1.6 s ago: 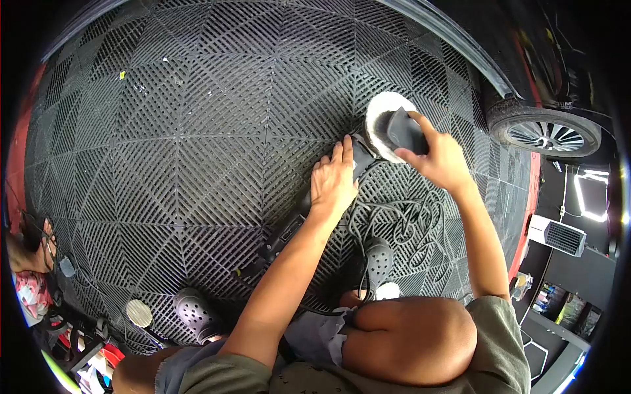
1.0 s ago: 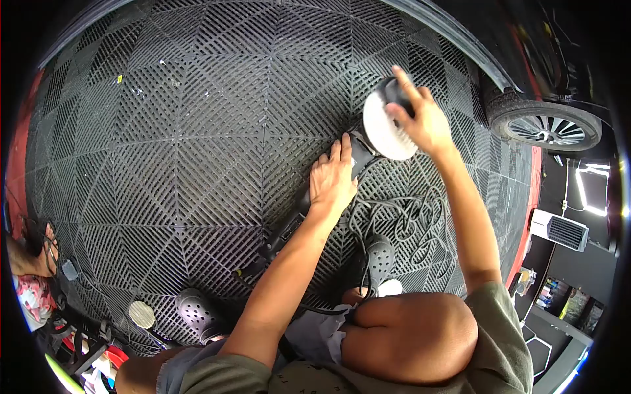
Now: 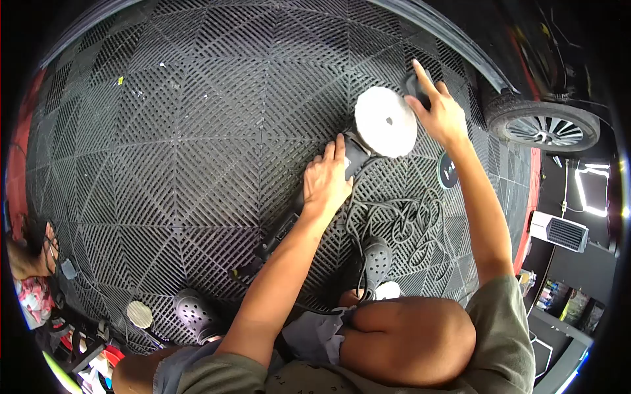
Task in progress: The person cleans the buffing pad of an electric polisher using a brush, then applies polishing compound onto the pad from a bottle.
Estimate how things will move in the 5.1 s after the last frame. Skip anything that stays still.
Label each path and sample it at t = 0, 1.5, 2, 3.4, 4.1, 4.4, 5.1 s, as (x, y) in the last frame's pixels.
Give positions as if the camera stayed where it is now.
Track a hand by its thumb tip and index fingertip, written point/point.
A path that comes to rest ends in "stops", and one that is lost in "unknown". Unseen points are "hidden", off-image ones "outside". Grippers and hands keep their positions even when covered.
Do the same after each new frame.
dark gray cleaning brush: (419, 90) (388, 103) (373, 127) (395, 124) (391, 130) (393, 127) (378, 130)
right hand: (408, 97)/(418, 59) (385, 122)/(379, 74) (373, 146)/(366, 103) (389, 142)/(390, 99) (384, 148)/(388, 108) (386, 145)/(391, 107) (378, 139)/(386, 100)

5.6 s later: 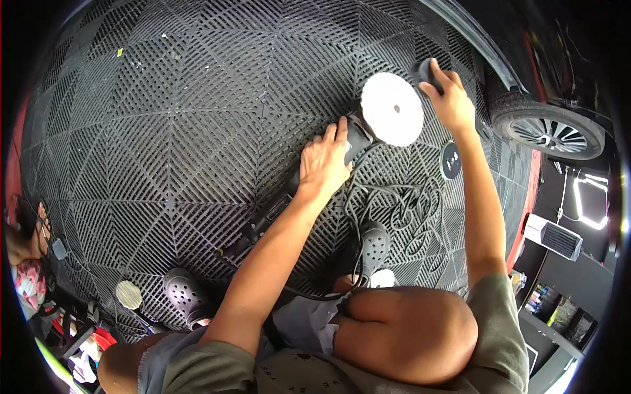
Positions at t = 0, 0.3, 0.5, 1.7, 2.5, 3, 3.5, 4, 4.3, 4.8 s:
dark gray cleaning brush: (430, 77) (393, 105) (437, 93) (418, 81) (425, 80) (396, 96) (421, 73) (375, 103) (401, 85) (404, 88)
right hand: (421, 79)/(433, 57) (386, 110)/(402, 86) (421, 89)/(437, 74) (406, 87)/(420, 61) (414, 87)/(425, 60) (386, 108)/(394, 75) (408, 81)/(419, 55) (367, 118)/(369, 82) (396, 97)/(402, 65) (401, 100)/(409, 72)

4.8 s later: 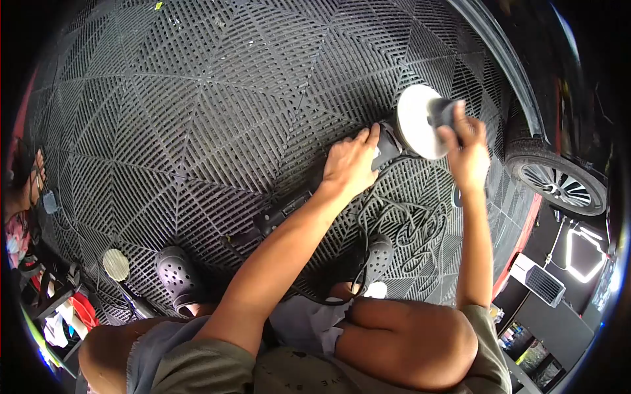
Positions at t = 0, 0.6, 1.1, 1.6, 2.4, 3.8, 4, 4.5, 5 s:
dark gray cleaning brush: (448, 116) (425, 125) (469, 106) (432, 118) (465, 115) (462, 112) (444, 133) (452, 125) (446, 122)
right hand: (442, 126)/(456, 102) (418, 136)/(429, 102) (459, 108)/(469, 88) (429, 132)/(438, 102) (459, 120)/(472, 103) (446, 118)/(459, 95) (434, 137)/(444, 108) (438, 135)/(452, 113) (465, 176)/(480, 156)

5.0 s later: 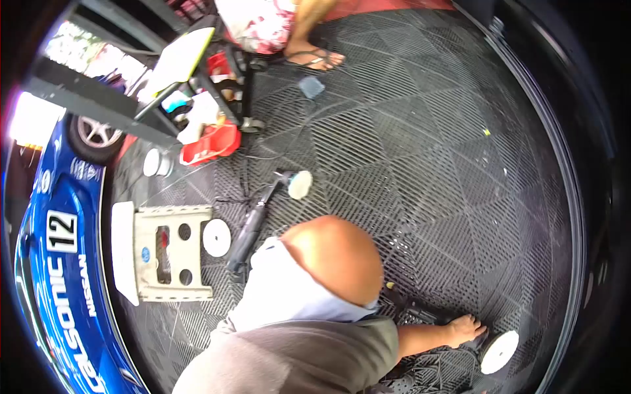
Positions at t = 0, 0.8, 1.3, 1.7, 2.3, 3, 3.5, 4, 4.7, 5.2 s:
black electric polisher with white buffing pad: (473, 341) (460, 332) (472, 338) stops
dark gray cleaning brush: (500, 361) (499, 351) (458, 393) stops
left hand: (454, 344)/(483, 323) (452, 324)/(450, 322) (469, 310)/(469, 307) (486, 308)/(485, 302) (464, 338)/(480, 323) (235, 215)/(246, 200) (212, 296)/(215, 301) (241, 336)/(235, 323) (346, 193)/(345, 172) (359, 210)/(340, 187)
right hand: (480, 393)/(497, 390) (485, 335)/(494, 319) outside outside outside (448, 291)/(448, 277) (422, 260)/(416, 249) (422, 265)/(422, 260) (408, 258)/(413, 255) (420, 267)/(426, 256)

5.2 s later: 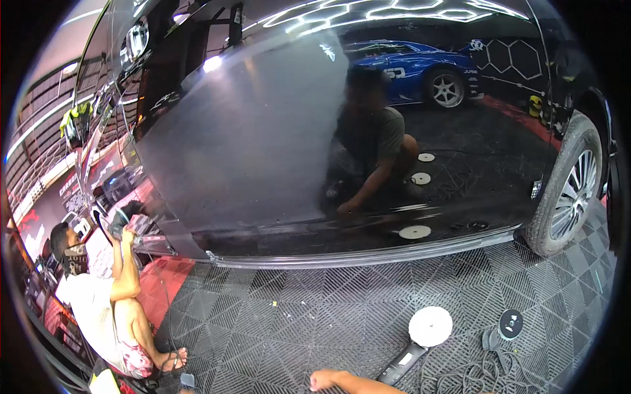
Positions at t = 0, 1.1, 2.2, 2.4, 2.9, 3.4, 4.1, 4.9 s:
black electric polisher with white buffing pad: (407, 358) (407, 358) (396, 368) (397, 368) (399, 366) (395, 362) stops
blue and black polishing compound bottle: hidden (438, 296) (469, 266) (434, 286) (439, 285) (437, 287) stops
left hand: outside (369, 335)/(367, 321) (398, 379)/(385, 359) (398, 377)/(386, 358) (405, 374)/(390, 350) (412, 363)/(390, 338) stops
right hand: (316, 393)/(317, 385) (461, 275)/(422, 278) (478, 253)/(475, 246) (427, 282)/(444, 267) (438, 276)/(450, 269) (437, 278)/(445, 274) (433, 280)/(444, 273) (430, 279)/(442, 270)

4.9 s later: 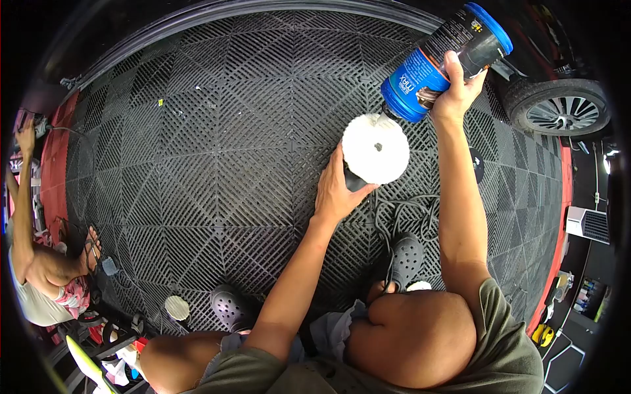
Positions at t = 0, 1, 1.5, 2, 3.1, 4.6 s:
blue and black polishing compound bottle: (445, 64) (452, 68) (473, 86) (469, 87) (467, 87) (409, 74)
right hand: (449, 50)/(464, 48) (459, 52)/(472, 51) (488, 74)/(494, 65) (479, 73)/(490, 73) (476, 71)/(485, 70) (410, 61)/(427, 45)

